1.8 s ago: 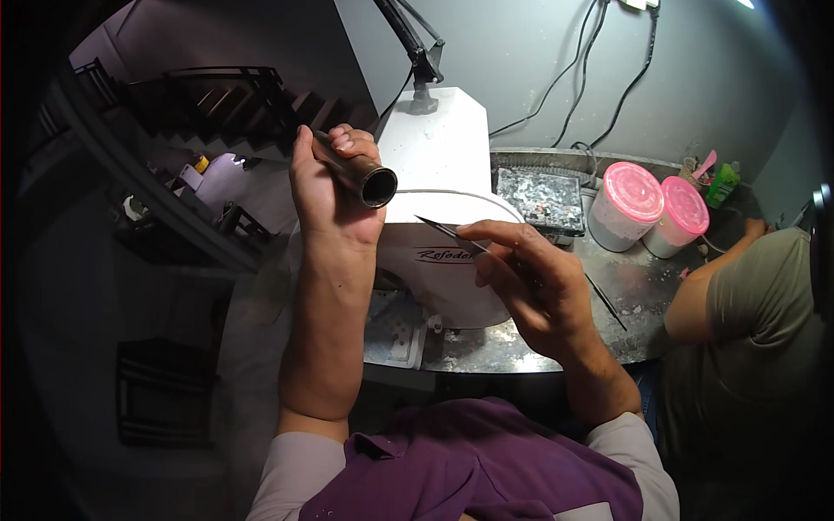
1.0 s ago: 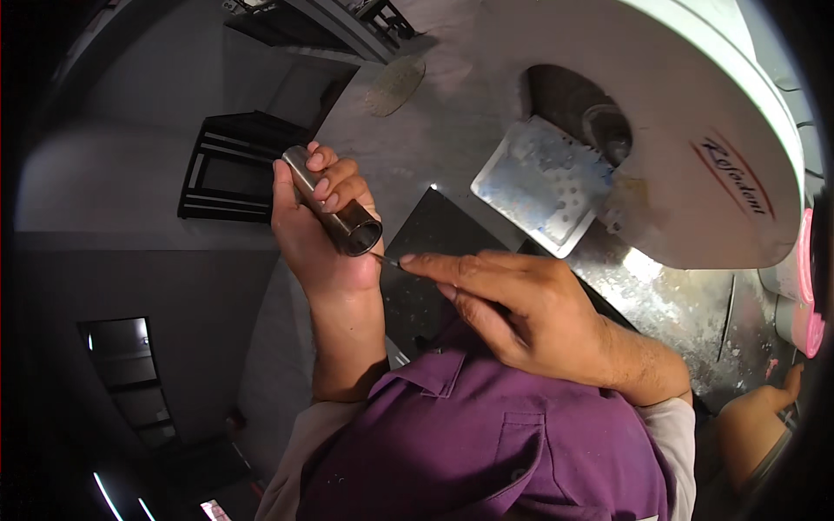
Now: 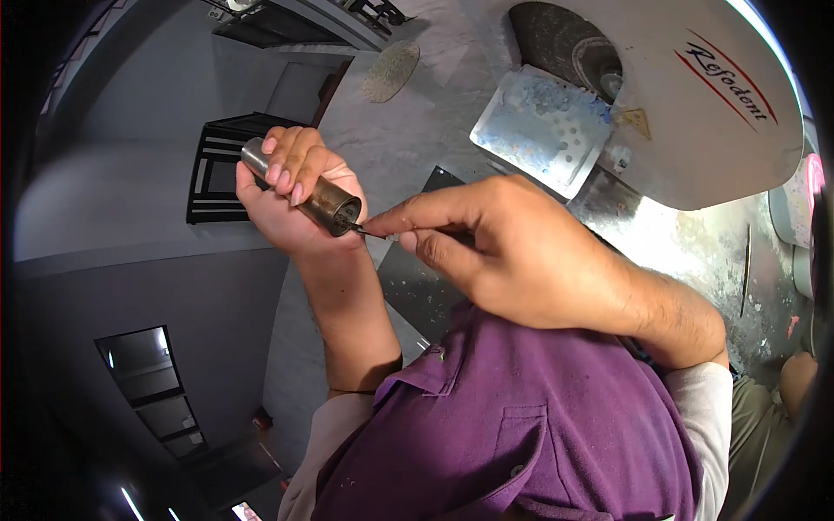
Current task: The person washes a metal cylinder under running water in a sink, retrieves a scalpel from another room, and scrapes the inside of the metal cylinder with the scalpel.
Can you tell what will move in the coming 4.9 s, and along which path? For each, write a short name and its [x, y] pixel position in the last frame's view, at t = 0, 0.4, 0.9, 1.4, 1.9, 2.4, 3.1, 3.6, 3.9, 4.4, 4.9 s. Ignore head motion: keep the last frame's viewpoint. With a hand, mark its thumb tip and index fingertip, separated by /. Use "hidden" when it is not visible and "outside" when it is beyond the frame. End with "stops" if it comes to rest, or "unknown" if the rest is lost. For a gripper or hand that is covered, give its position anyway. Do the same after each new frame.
metal cylinder: [301, 186] [302, 186] [301, 177] [291, 176] [304, 181] [315, 166] [295, 194] [285, 190] [288, 194] [269, 188] [283, 164]
steel scalpel: [407, 238] [387, 224] [412, 218] [361, 203] [404, 233] [414, 211] [403, 221] [329, 207] [380, 217] [331, 204] [325, 183]
left hand: [255, 141]/[265, 150] [238, 144]/[261, 149] [221, 139]/[256, 146] [208, 147]/[250, 148] [243, 138]/[267, 152] [282, 147]/[292, 135] [257, 153]/[270, 154] [228, 174]/[256, 170] [225, 175]/[252, 170] [196, 180]/[233, 165] [241, 146]/[266, 127]
right hand: [428, 242]/[392, 220] [457, 253]/[405, 211] [436, 235]/[406, 218] [414, 250]/[411, 219] [418, 226]/[402, 221] [427, 224]/[402, 192] [450, 238]/[405, 206] [389, 238]/[400, 219] [392, 227]/[378, 220] [394, 224]/[366, 196] [398, 187]/[388, 173]

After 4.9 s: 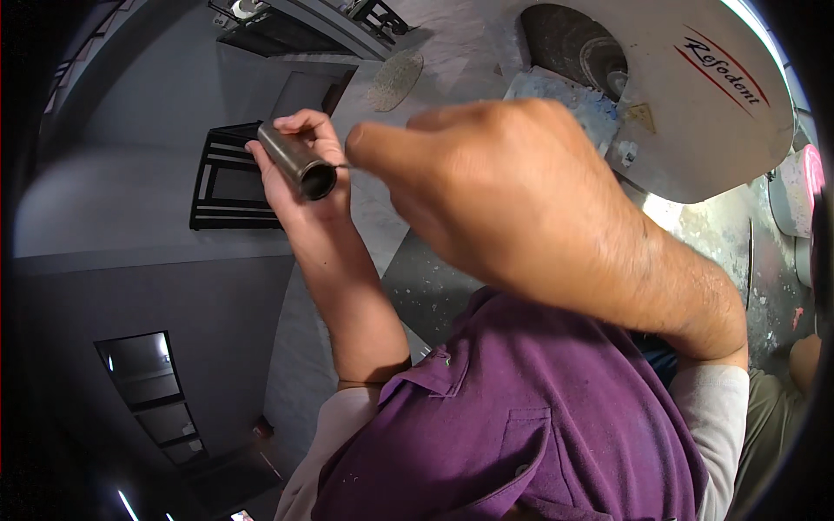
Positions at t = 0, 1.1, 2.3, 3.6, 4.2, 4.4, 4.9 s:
metal cylinder: [296, 160] [290, 171] [287, 165] [284, 152] [316, 130] [318, 126] [283, 160]
steel scalpel: [349, 167] [393, 202] [401, 196] [390, 161] [389, 180] [384, 192] [465, 166]
left hand: [254, 141]/[281, 122] [229, 154]/[250, 141] [238, 129]/[247, 135] [215, 153]/[253, 131] [247, 148]/[283, 127] [251, 151]/[284, 126] [250, 129]/[255, 124]
right hand: [420, 172]/[412, 158] [422, 205]/[396, 194] [426, 201]/[406, 186] [437, 174]/[415, 162] [419, 188]/[391, 161] [430, 213]/[383, 187] [478, 180]/[456, 150]

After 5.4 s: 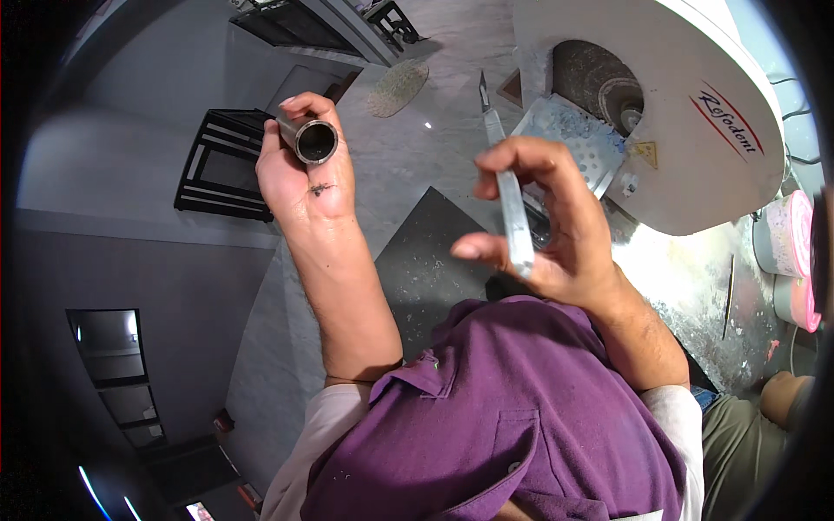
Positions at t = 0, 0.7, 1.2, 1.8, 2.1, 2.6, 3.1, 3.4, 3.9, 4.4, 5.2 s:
metal cylinder: [306, 134] [314, 143] [287, 155] [285, 154] [290, 151] [305, 135] [317, 157] [364, 147] [475, 158] [444, 225] [439, 266]
steel scalpel: [506, 176] [456, 196] [430, 196] [426, 211] [430, 211] [455, 169] [440, 173] [489, 124] [491, 103] [450, 168] [461, 265]
left hand: [274, 113]/[283, 108] [267, 118]/[286, 115] [229, 128]/[255, 117] [220, 134]/[253, 125] [226, 131]/[257, 117] [252, 121]/[279, 109] [296, 106]/[301, 113] [330, 132]/[352, 108] [412, 221]/[414, 203] [464, 234]/[451, 220] [451, 243]/[434, 250]
right hand: [471, 234]/[487, 160] [447, 212]/[426, 178] [417, 191]/[404, 185] [426, 206]/[406, 204] [423, 215]/[407, 191] [448, 171]/[420, 143] [460, 191]/[426, 170] [518, 155]/[472, 102] [459, 180]/[472, 128] [457, 207]/[461, 150] [483, 278]/[440, 258]

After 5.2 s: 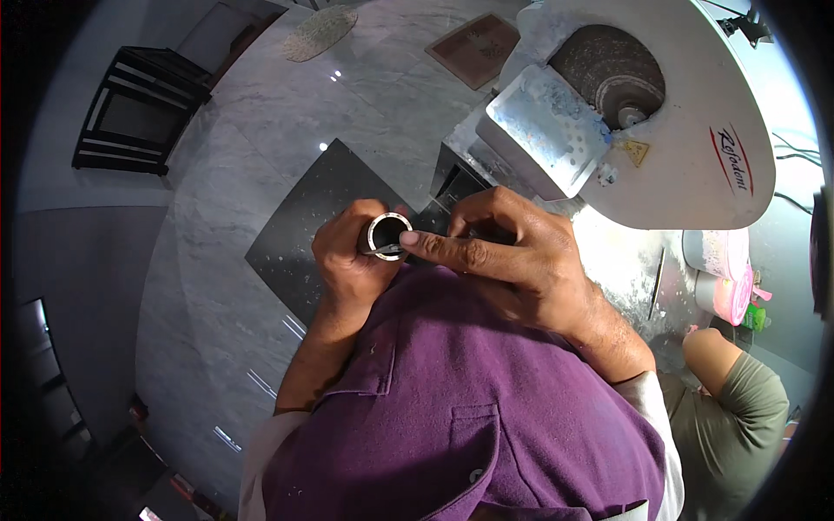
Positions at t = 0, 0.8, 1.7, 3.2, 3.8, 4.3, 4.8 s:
metal cylinder: [387, 237] [376, 225] [378, 225] [368, 216] [361, 219] [349, 215] [285, 175]
steel scalpel: [437, 244] [425, 224] [424, 228] [442, 188] [415, 222] [450, 186] [527, 219]
left hand: [403, 209]/[384, 217] [410, 215]/[368, 194] [396, 213]/[362, 194] [388, 211]/[363, 183] [383, 208]/[351, 189] [377, 190]/[350, 184] [312, 121]/[289, 127]
right hand: [457, 259]/[416, 235] [453, 241]/[419, 209] [457, 233]/[423, 206] [465, 207]/[446, 180] [438, 246]/[417, 217] [462, 199]/[447, 173] [574, 249]/[514, 182]

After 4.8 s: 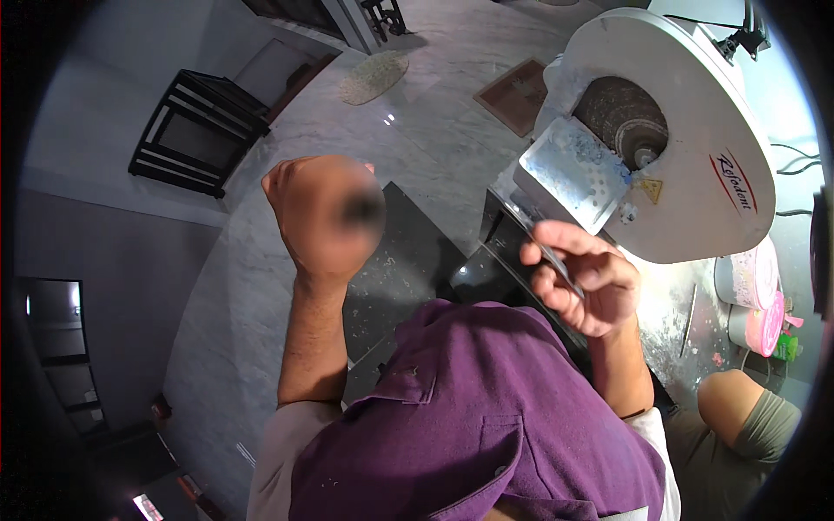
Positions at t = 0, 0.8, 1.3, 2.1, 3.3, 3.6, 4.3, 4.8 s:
metal cylinder: [352, 208] [433, 174] [420, 184] [326, 155] [224, 218] [229, 160] [251, 164] [246, 124]
steel scalpel: [545, 250] [598, 243] [578, 262] [540, 186] [522, 331] [517, 291] [528, 208] [504, 193]
left hand: [374, 168]/[357, 171] [464, 125]/[440, 156] [448, 140]/[420, 171] [365, 69]/[345, 113] [247, 24]/[205, 104] outside/[212, 69] [252, 10]/[246, 62] [302, 14]/[278, 44]
right hand: [586, 276]/[533, 220] [616, 308]/[607, 231] [569, 282]/[581, 249] [570, 157]/[502, 149] [400, 315]/[466, 257] [431, 235]/[479, 165] [490, 163]/[480, 144] [475, 201]/[475, 193]

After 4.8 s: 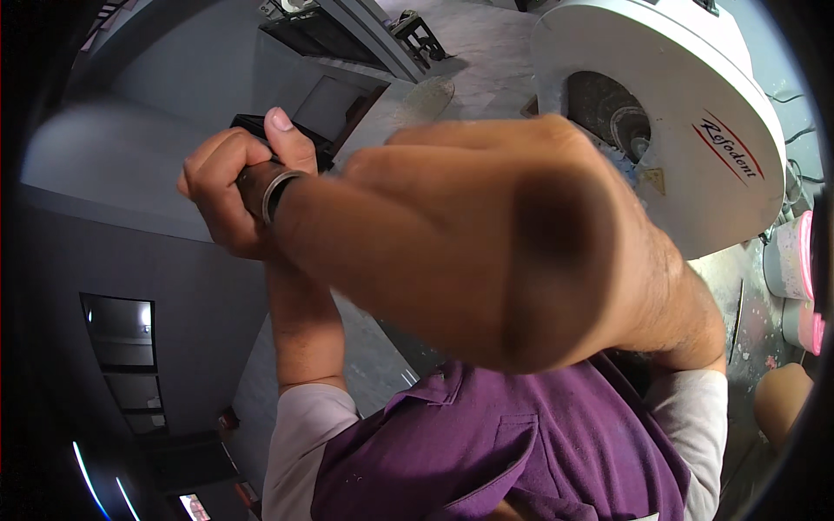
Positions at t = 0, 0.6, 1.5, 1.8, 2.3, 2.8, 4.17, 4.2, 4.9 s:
metal cylinder: [261, 190] [297, 199] [326, 193] [301, 225] [297, 252] [285, 230] [303, 206] [301, 203] [319, 196]
steel scalpel: [392, 215] [407, 206] [376, 256] [485, 245] [388, 252] [337, 234] [378, 186] [372, 180] [364, 183]
left hand: [280, 111]/[265, 142] [316, 135]/[288, 155] [359, 178]/[355, 196] [324, 185]/[314, 201] [312, 197]/[296, 220] [324, 195]/[311, 194] [339, 181]/[312, 168] [337, 179]/[309, 167] [352, 168]/[326, 155]
right hand: [391, 223]/[379, 218] [447, 181]/[416, 190] [425, 274]/[381, 266] [489, 244]/[458, 210] [426, 264]/[395, 237] [371, 244]/[358, 227] [401, 189]/[366, 181] [389, 182]/[345, 177] [400, 174]/[387, 180]

